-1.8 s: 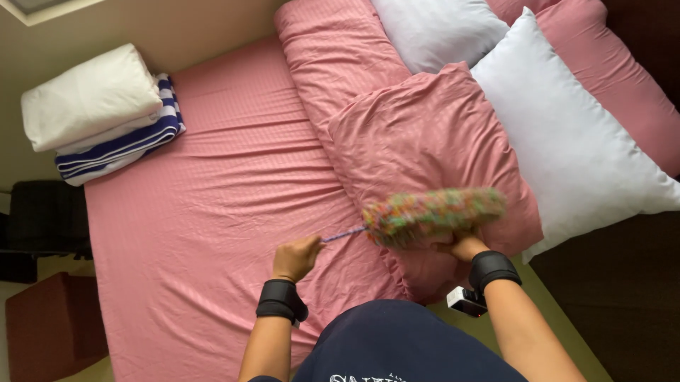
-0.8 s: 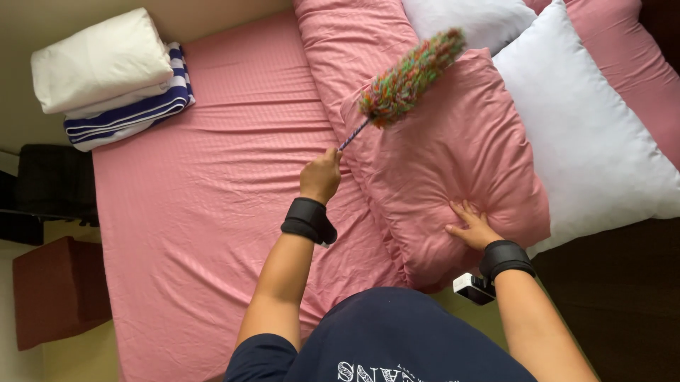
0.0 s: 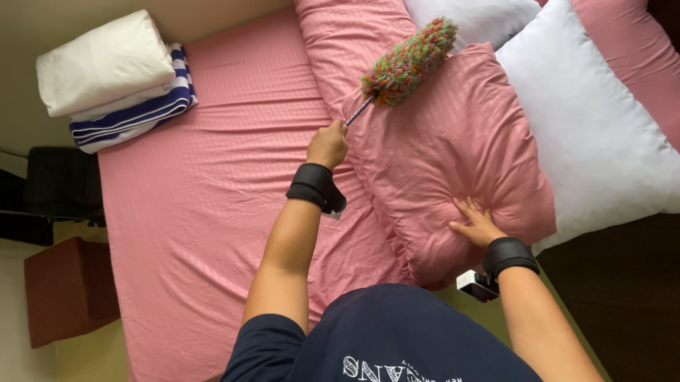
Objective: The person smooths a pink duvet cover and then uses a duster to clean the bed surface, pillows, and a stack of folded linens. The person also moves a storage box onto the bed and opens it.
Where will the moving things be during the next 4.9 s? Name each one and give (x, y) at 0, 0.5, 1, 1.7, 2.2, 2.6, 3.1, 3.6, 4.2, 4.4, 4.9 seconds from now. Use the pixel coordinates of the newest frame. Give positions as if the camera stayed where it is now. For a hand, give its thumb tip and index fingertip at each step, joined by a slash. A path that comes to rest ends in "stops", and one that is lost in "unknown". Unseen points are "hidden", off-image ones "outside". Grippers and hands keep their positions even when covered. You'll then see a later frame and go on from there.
multicolored fluffy duster: (404, 69) (496, 211) (391, 143) (355, 166) (390, 168) (433, 218) (449, 242) (474, 258) (536, 89) (649, 161) (632, 125)
left hand: (347, 126)/(342, 128) (389, 203)/(382, 198) (304, 206)/(298, 203) (284, 234)/(278, 230) (306, 224)/(301, 223) (332, 237)/(321, 239) (345, 243)/(332, 241) (372, 243)/(357, 241) (455, 165)/(459, 152) (505, 198)/(512, 185) (509, 162)/(517, 152)
right hand: (449, 226)/(453, 199) (450, 226)/(451, 197) (447, 226)/(451, 199) (462, 251)/(464, 219) (492, 275)/(518, 236) (501, 302)/(527, 267) (501, 306)/(505, 289) (531, 274)/(526, 256) (581, 208)/(592, 179) (584, 209)/(589, 189) (603, 195)/(620, 159)

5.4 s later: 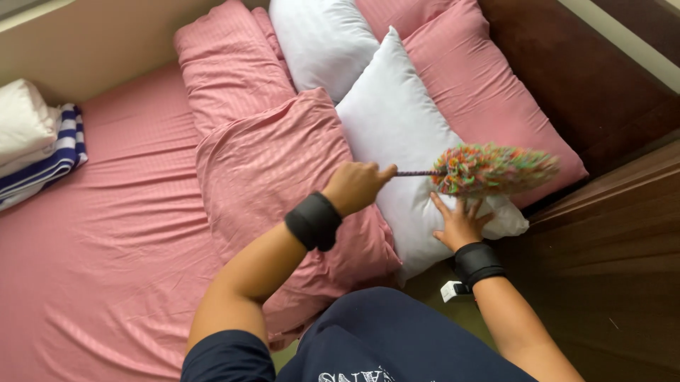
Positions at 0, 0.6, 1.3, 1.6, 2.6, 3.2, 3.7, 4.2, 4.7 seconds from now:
multicolored fluffy duster: (481, 171) (490, 167) (451, 193) (345, 97) (388, 128) (417, 138) (483, 160) (438, 43) outside
left hand: (379, 175)/(392, 165) (388, 169)/(400, 163) (334, 194)/(352, 182) (274, 168)/(280, 153) (312, 174)/(316, 167) (331, 161)/(334, 156) (390, 166)/(398, 158) (377, 91)/(380, 82) (369, 53)/(369, 38)
right hand: (434, 235)/(433, 194) (438, 236)/(435, 195) (435, 234)/(438, 191) (440, 239)/(437, 197) (437, 238)/(438, 198) (430, 234)/(437, 199) (423, 194)/(454, 157) (421, 203)/(447, 150) (420, 204)/(443, 151)

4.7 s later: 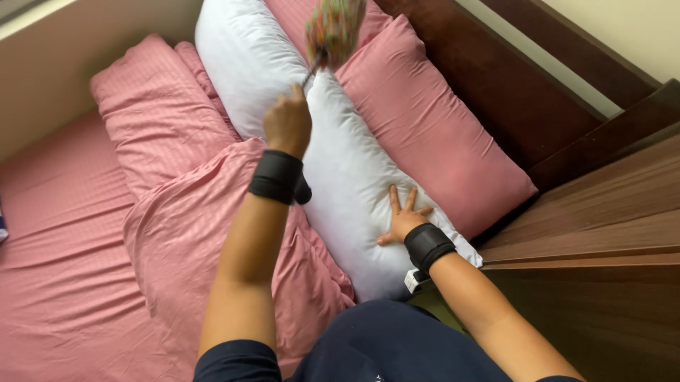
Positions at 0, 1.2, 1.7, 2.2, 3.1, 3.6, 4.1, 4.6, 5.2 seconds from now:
multicolored fluffy duster: (333, 32) (302, 182) (199, 257) (196, 292) (334, 224) (298, 274) (283, 306) (271, 329) (301, 247)
left hand: (297, 100)/(294, 84) (235, 283)/(226, 274) outside outside outside outside outside outside outside
right hand: (378, 244)/(395, 184) (382, 223)/(393, 183) (224, 358)/(230, 357) outside/(261, 369) (367, 315)/(374, 308) (376, 343)/(384, 336) (366, 360)/(375, 352) (361, 369)/(369, 357) (371, 317)/(379, 310)

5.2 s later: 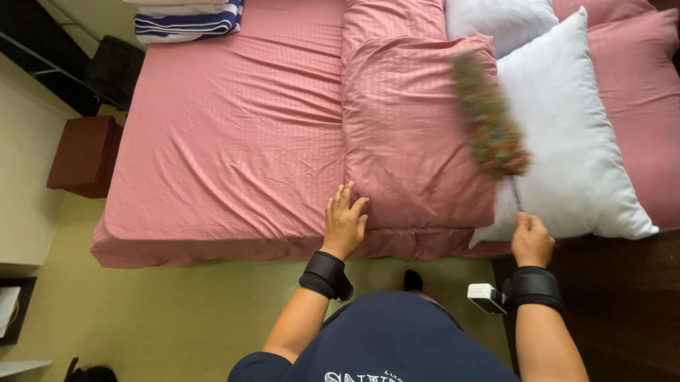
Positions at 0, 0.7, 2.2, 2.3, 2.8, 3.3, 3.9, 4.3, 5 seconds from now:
multicolored fluffy duster: (493, 127) (503, 81) (493, 60) (457, 72) (505, 70) (563, 84) (573, 90) (467, 118) (440, 118)
left hand: (365, 217)/(367, 197) (390, 179)/(388, 145) (400, 186)/(399, 144) (401, 186)/(400, 145) (397, 186)/(399, 145) stops
right hand: (517, 212)/(520, 216) (549, 158)/(553, 163) (527, 135)/(531, 142) (514, 138)/(517, 144) (533, 150)/(537, 158) (563, 170)/(561, 180) (560, 184)/(558, 193) (536, 191)/(537, 193) (511, 185)/(518, 181)

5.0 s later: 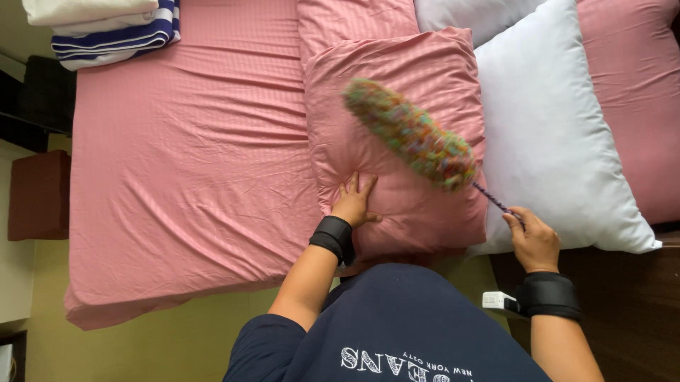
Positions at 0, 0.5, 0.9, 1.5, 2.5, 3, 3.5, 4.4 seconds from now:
multicolored fluffy duster: (421, 141) (652, 120) (545, 116) (404, 165) (407, 231) (375, 282) (313, 215) (215, 257)
left hand: (379, 223)/(376, 176) (380, 223)/(376, 175) (381, 224)/(375, 176) (375, 224)/(373, 179) (348, 252)/(343, 216) (315, 321)/(309, 306) (282, 319)/(282, 313) (235, 359)/(236, 325)
right hand: (505, 216)/(512, 209) (599, 227)/(594, 232) (557, 215)/(556, 220) (500, 233)/(505, 227) (491, 309)/(495, 302) (467, 334)/(471, 325) (374, 278)/(372, 271) (243, 333)/(252, 316)

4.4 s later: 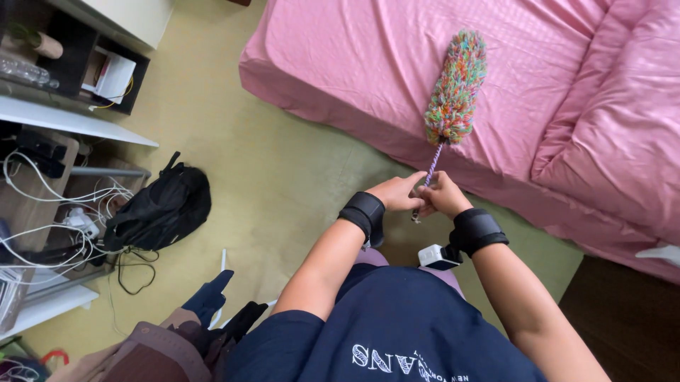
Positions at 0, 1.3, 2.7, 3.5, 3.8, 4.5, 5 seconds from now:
multicolored fluffy duster: (453, 101) (442, 143) outside outside outside outside outside
left hand: (422, 204)/(427, 176) (357, 163)/(351, 164) (170, 60)/(172, 68) outside outside outside outside
right hand: (420, 187)/(427, 179) (441, 165)/(452, 163) (390, 105)/(391, 106) (374, 91)/(378, 95) (363, 64)/(366, 68) (286, 39)/(292, 44) (283, 33)/(292, 42)

